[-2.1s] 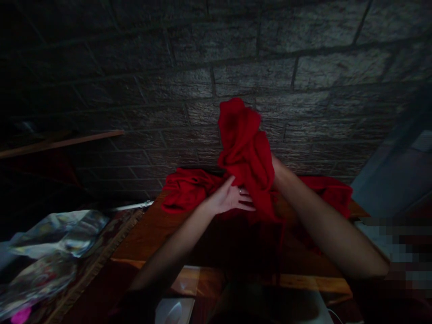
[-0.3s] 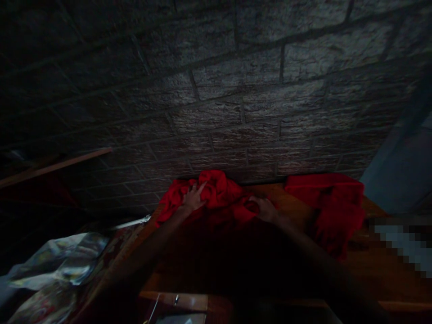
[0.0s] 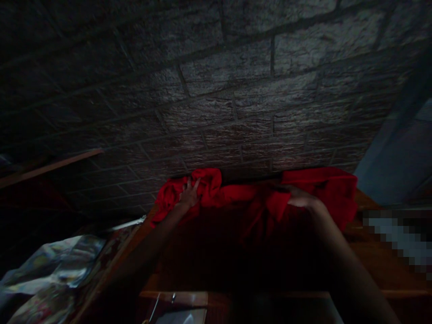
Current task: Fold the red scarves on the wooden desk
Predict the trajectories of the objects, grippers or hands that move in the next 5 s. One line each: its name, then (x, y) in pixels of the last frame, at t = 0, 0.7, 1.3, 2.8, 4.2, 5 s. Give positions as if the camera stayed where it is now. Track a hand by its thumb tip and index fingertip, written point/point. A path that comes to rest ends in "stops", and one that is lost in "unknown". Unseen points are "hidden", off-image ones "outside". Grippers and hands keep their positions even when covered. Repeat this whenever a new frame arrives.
red fringed scarf: (238, 198) (259, 179) (200, 190) (211, 231) (213, 232) (208, 237)
crumpled red scarf: (169, 196) (169, 196) (169, 196) (169, 196) (185, 192) (189, 196)
right hand: (274, 202)/(268, 194) (288, 175)/(287, 168) (249, 221)/(244, 197) (248, 236)/(240, 232) (246, 227)/(238, 231) (247, 227)/(241, 231)

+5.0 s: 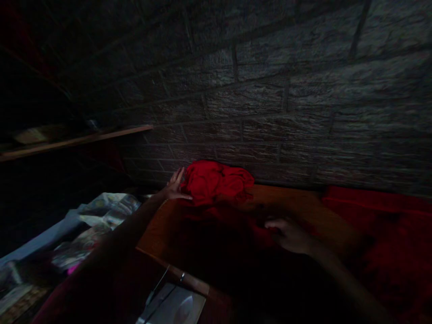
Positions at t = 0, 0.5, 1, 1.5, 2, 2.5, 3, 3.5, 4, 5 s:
red fringed scarf: (226, 229) (226, 225) (227, 224) (225, 225) (203, 221) (219, 237) (214, 230) (228, 230) (252, 215) (255, 234)
left hand: (191, 197)/(185, 171) (199, 189)/(202, 181) (198, 189)/(201, 182) (197, 218)/(202, 213) (127, 177)/(131, 173) unknown
right hand: (271, 235)/(263, 237) (271, 233)/(264, 232) (270, 231)/(262, 228) (267, 222)/(264, 211) (281, 208)/(279, 210) (284, 214)/(280, 212) (292, 212)/(288, 213) (313, 206)/(309, 209) (340, 187)/(327, 190) (282, 207)/(275, 208)

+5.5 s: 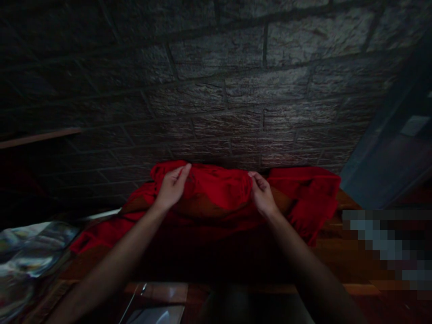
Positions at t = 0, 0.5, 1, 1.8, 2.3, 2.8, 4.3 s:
red fringed scarf: (215, 200) (203, 193) (205, 175) (183, 143) (173, 149) (234, 184) (236, 166)
left hand: (191, 167)/(189, 179) (160, 147)/(157, 162) (125, 99)/(139, 120) (66, 28)/(60, 25) outside (217, 52)/(217, 63) (203, 137)/(197, 135)
right hand: (249, 175)/(247, 177) (251, 171)/(249, 174) (229, 139)/(238, 148) (186, 22)/(202, 26) outside (204, 95)/(216, 93) (375, 97)/(366, 101)

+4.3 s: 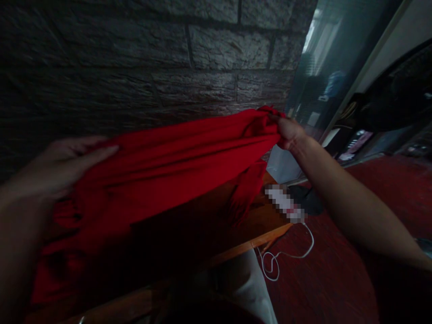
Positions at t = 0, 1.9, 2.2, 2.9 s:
red fringed scarf: (169, 171) hidden hidden (197, 234)

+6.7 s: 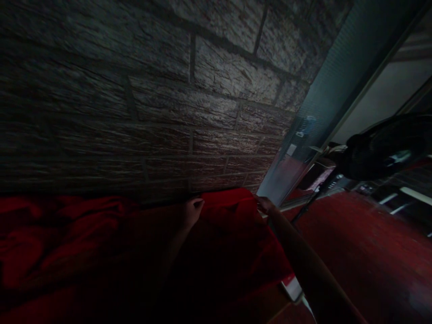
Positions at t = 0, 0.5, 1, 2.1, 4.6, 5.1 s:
red fringed scarf: (189, 265) (175, 277) (155, 319) outside (126, 323) outside
left hand: (203, 201)/(205, 201) (200, 198)/(203, 199) (99, 283)/(108, 268) unknown

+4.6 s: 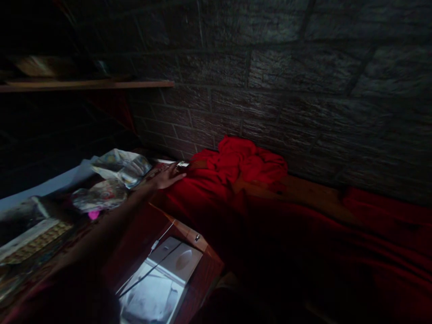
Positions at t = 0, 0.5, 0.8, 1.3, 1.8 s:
red fringed scarf: (270, 229) (261, 227) (267, 215) (270, 221) (274, 220)
left hand: (185, 175)/(180, 163) (184, 174)/(186, 172) (181, 169)/(182, 166) (180, 195)/(184, 194) (168, 193)/(166, 195)
right hand: (292, 247)/(289, 232) (309, 214)/(309, 212) unknown

